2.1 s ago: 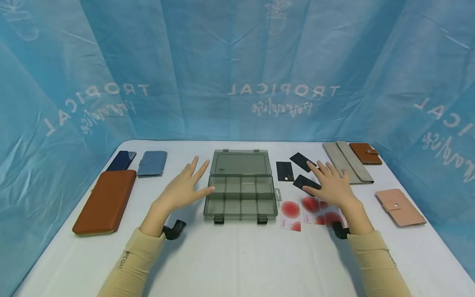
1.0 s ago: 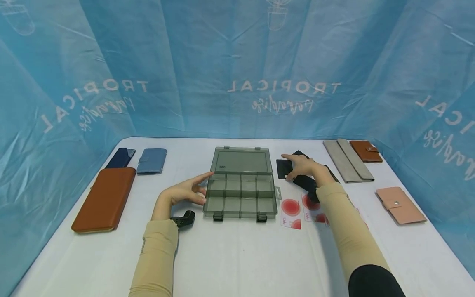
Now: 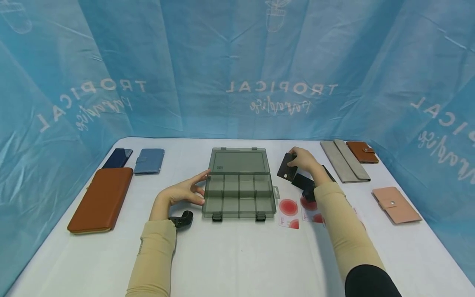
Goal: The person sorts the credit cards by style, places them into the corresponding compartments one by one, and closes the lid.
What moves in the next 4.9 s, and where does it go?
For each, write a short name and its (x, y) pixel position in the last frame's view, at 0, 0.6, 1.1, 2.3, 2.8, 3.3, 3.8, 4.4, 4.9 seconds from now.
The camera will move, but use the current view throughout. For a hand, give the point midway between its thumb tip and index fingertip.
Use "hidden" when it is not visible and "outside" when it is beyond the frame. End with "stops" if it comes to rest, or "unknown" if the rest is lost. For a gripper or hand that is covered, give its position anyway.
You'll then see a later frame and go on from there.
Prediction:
black credit card: (287, 167) (284, 162) (255, 162) (225, 181) (222, 185) stops
right hand: (282, 159) (285, 151) (255, 152) (228, 174) (227, 179) (229, 178) (271, 169) (293, 177) (295, 178)

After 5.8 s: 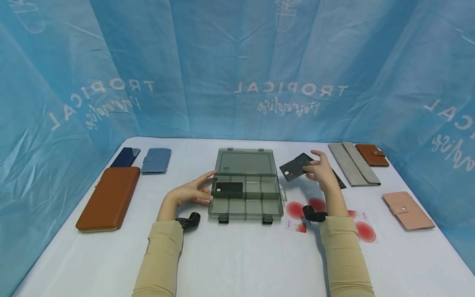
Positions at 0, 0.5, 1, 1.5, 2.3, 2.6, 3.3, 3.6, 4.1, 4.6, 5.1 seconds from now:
black credit card: (295, 168) (273, 172) (262, 183) (260, 187) stops
black credit card: (310, 160) (310, 160) (310, 160) (310, 160) (310, 160) (305, 160) (303, 168) (303, 169) (294, 162) (267, 157) (248, 168)
right hand: (301, 158) (276, 165) (264, 174) (263, 181) (285, 171) (297, 164) (297, 163) (295, 164) (287, 151) (271, 149) (248, 161)

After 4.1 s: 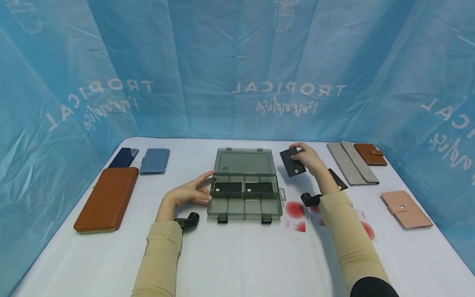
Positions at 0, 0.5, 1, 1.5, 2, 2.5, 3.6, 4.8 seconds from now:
black credit card: (292, 162) (265, 157) (246, 167) (232, 177) (227, 186) stops
black credit card: (338, 179) (338, 179) (338, 179) (338, 179) (338, 179) (338, 179) hidden (309, 177)
right hand: (286, 151) (269, 149) (247, 161) (234, 171) (234, 178) (237, 179) (309, 174) (299, 164)

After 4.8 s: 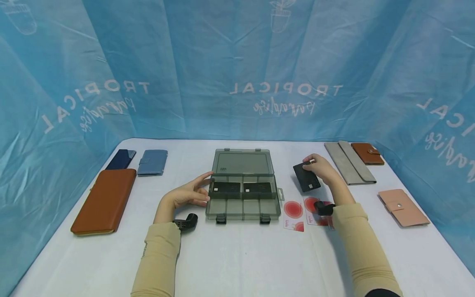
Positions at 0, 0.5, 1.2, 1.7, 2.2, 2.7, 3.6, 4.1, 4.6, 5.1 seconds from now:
black credit card: (307, 177) (286, 167) (259, 181) (258, 186) stops
red and white card: (293, 215) (293, 215) (293, 215) (293, 215) (293, 215) (293, 215) (298, 185) (287, 171) (256, 182) (233, 202)
right hand: (297, 164) (289, 156) (262, 174) (261, 182) (268, 176) (283, 198) (295, 179) (289, 160) (262, 174) (236, 194)

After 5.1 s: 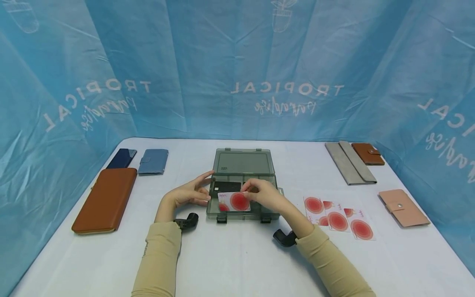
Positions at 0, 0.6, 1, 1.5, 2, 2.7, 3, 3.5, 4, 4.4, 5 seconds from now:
red and white card: (234, 201) (225, 207) stops
red and white card: (315, 211) (315, 211) (315, 211) (315, 211) (315, 211) (309, 200) (310, 193) (294, 181) (264, 196) (259, 205) (257, 208)
right hand: (237, 193) (232, 200) (232, 199) (247, 195) (294, 201) (304, 200) (306, 182) (297, 167) (269, 186) (263, 198) (265, 197)

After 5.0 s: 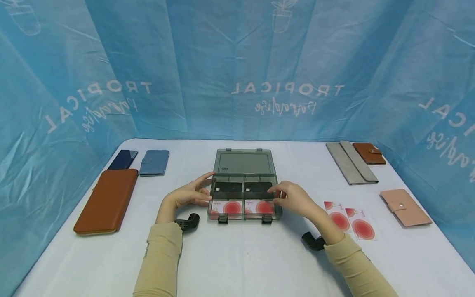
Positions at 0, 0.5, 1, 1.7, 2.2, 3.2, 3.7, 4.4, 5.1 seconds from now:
red and white card: (338, 216) (338, 216) (334, 215) (319, 197) (287, 180) (227, 206) stops
right hand: (266, 197) (302, 198) (324, 214) (310, 185) (291, 171) (231, 198) (232, 200) (272, 198) (329, 208)

